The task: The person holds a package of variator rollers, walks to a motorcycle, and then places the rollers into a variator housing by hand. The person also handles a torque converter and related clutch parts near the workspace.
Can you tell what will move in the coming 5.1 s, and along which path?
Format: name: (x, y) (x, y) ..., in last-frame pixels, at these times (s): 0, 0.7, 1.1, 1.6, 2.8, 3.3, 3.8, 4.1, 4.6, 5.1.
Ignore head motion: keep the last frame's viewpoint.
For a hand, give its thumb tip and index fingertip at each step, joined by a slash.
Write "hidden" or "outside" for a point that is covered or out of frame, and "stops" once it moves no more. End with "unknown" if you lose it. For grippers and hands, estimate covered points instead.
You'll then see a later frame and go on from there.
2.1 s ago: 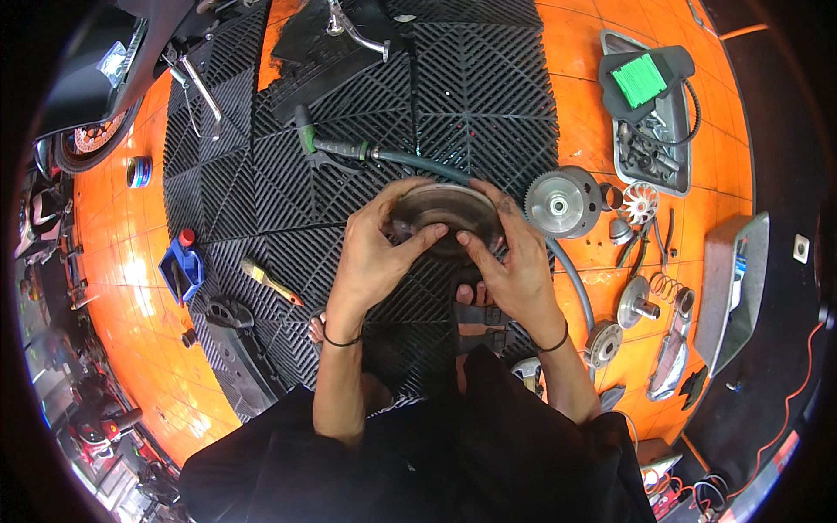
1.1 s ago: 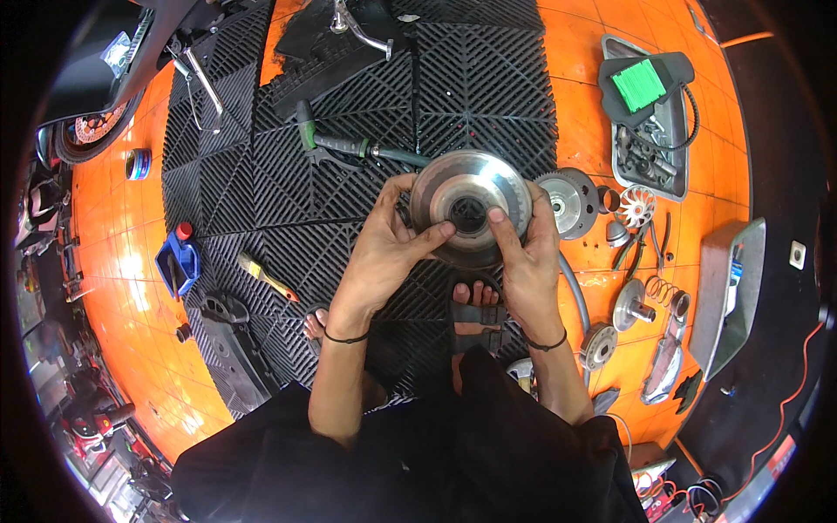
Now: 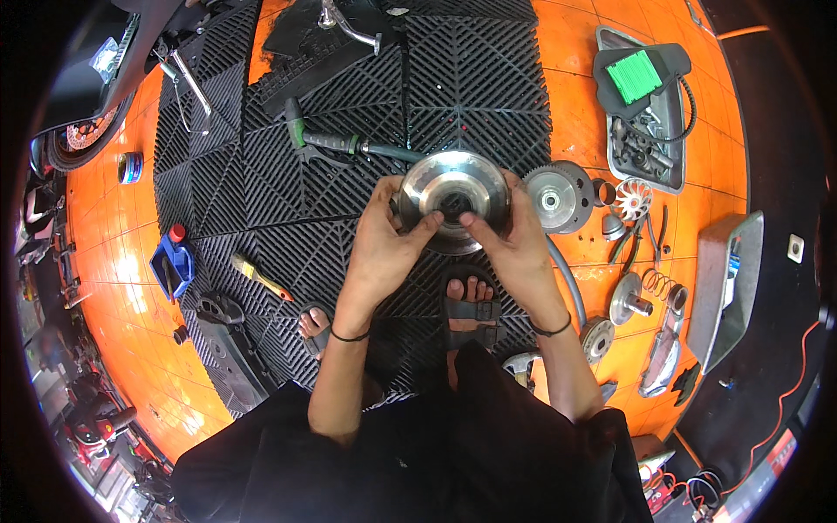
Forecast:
steel pulley half with short hollow hub: (454, 203) (451, 211) (459, 212) (469, 192) (399, 148) (421, 166) (432, 166) (426, 166) (423, 164) (435, 164)
claw hammer with yellow handle: (521, 371) (521, 371) (521, 371) (521, 371) (573, 316) (510, 291) (522, 289) (522, 289) (530, 281) (554, 261)
left hand: (439, 213)/(419, 191) (436, 219)/(414, 200) (411, 194)/(422, 177) (413, 201)/(467, 185) (326, 180)/(394, 127) (356, 220)/(420, 169) (364, 216)/(441, 181) (357, 219)/(431, 181) (365, 213)/(430, 176) (370, 207)/(439, 166)
right hand: (467, 218)/(492, 174) (470, 230)/(501, 188) (489, 217)/(496, 185) (528, 243)/(548, 207) (560, 331)/(579, 303) (509, 306)/(522, 256) (501, 303)/(521, 239) (499, 294)/(510, 242) (489, 304)/(490, 251) (516, 269)/(527, 215)

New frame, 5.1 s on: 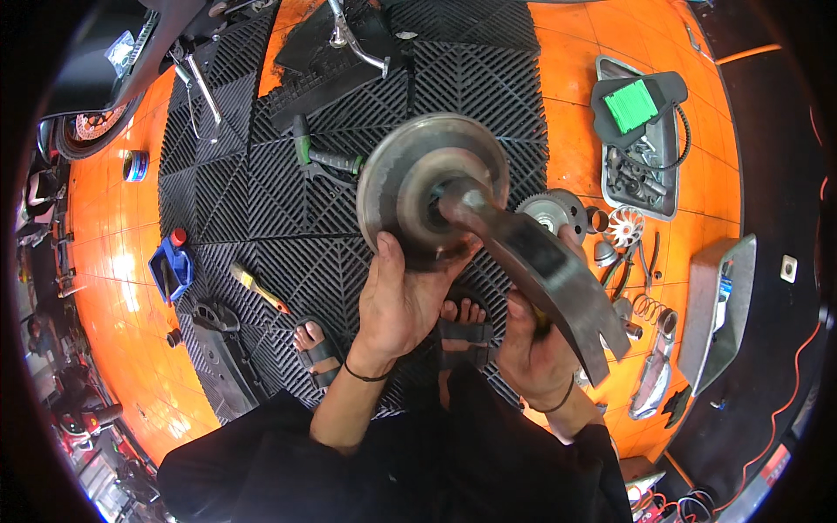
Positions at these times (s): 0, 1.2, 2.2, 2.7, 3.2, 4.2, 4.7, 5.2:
steel pulley half with short hollow hub: (433, 191) (377, 181) (315, 162) (321, 174) (347, 200) (388, 194) (404, 208) (360, 222)
claw hammer with yellow handle: (539, 284) (521, 333) (518, 375) (518, 375) (518, 375) hidden hidden hidden
air blow gun with orange coiled hose: hidden hidden (503, 476) (517, 455) (551, 391) (418, 412) (424, 393) (399, 395)
left hand: (371, 230)/(436, 192) (316, 207)/(379, 172) (277, 152)/(337, 121) (290, 158)/(354, 133) (326, 176)/(360, 152) (345, 182)/(381, 165) (330, 188)/(416, 159) (311, 189)/(381, 164)
right hand: (505, 292)/(516, 241) (506, 335)/(513, 306) (500, 461)/(509, 453) (518, 459)/(525, 445) (530, 377)/(536, 343) (447, 345)/(439, 300) (446, 349)/(439, 309) (430, 336)/(422, 288)

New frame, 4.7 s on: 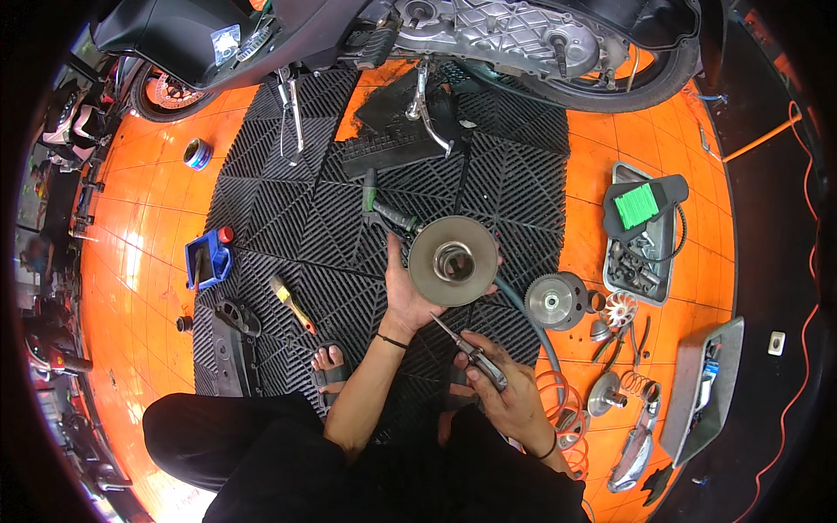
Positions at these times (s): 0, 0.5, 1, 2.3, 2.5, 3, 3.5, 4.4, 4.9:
steel pulley half with short hollow hub: (452, 261) (415, 265) (420, 275) (425, 269) (416, 280) (410, 285) stops
air blow gun with orange coiled hose: (479, 358) (478, 338) (472, 349) (574, 492) (574, 492) (574, 492) hidden hidden hidden
left hand: (399, 232)/(469, 227) (385, 228)/(441, 225) (398, 234)/(448, 241) (411, 235)/(415, 251) (408, 248)/(393, 272) (407, 258)/(400, 249) (428, 278)/(414, 265) (455, 268)/(451, 245) (313, 212)/(327, 193)
right hand: (468, 373)/(468, 340) (459, 358)/(461, 319) (467, 354)/(468, 320) (509, 428)/(517, 424) (523, 424)/(527, 424) (600, 396)/(622, 399) (630, 353)/(650, 351) (643, 308)/(664, 303) (546, 310)/(571, 301)

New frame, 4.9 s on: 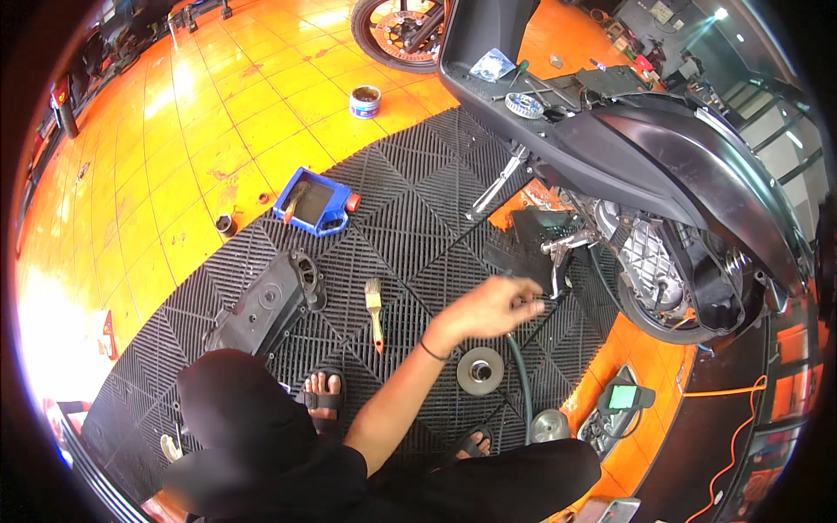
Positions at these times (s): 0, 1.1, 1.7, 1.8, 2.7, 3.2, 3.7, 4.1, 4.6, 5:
small clear plastic parts bag: (492, 65) (489, 59) (497, 305) (474, 347) (453, 388) (452, 429) (420, 463) (416, 464) (431, 466) (468, 441)
left hand: (540, 306)/(535, 292) (473, 61)/(465, 58) (489, 290)/(468, 277) (471, 340)/(450, 322) (405, 392)/(397, 377) (438, 400)/(409, 403) (421, 437)/(378, 441) (406, 428)/(385, 435) (417, 444)/(399, 442) (421, 454)/(452, 426)
right hand: (566, 431)/(578, 432) (461, 400)/(476, 383) (456, 397)/(484, 376) (448, 396)/(484, 380) (403, 390)/(413, 386) (420, 416)/(436, 403) (386, 470)/(393, 465) (381, 464)/(391, 455) (397, 476)/(409, 464) (424, 447)/(447, 448)

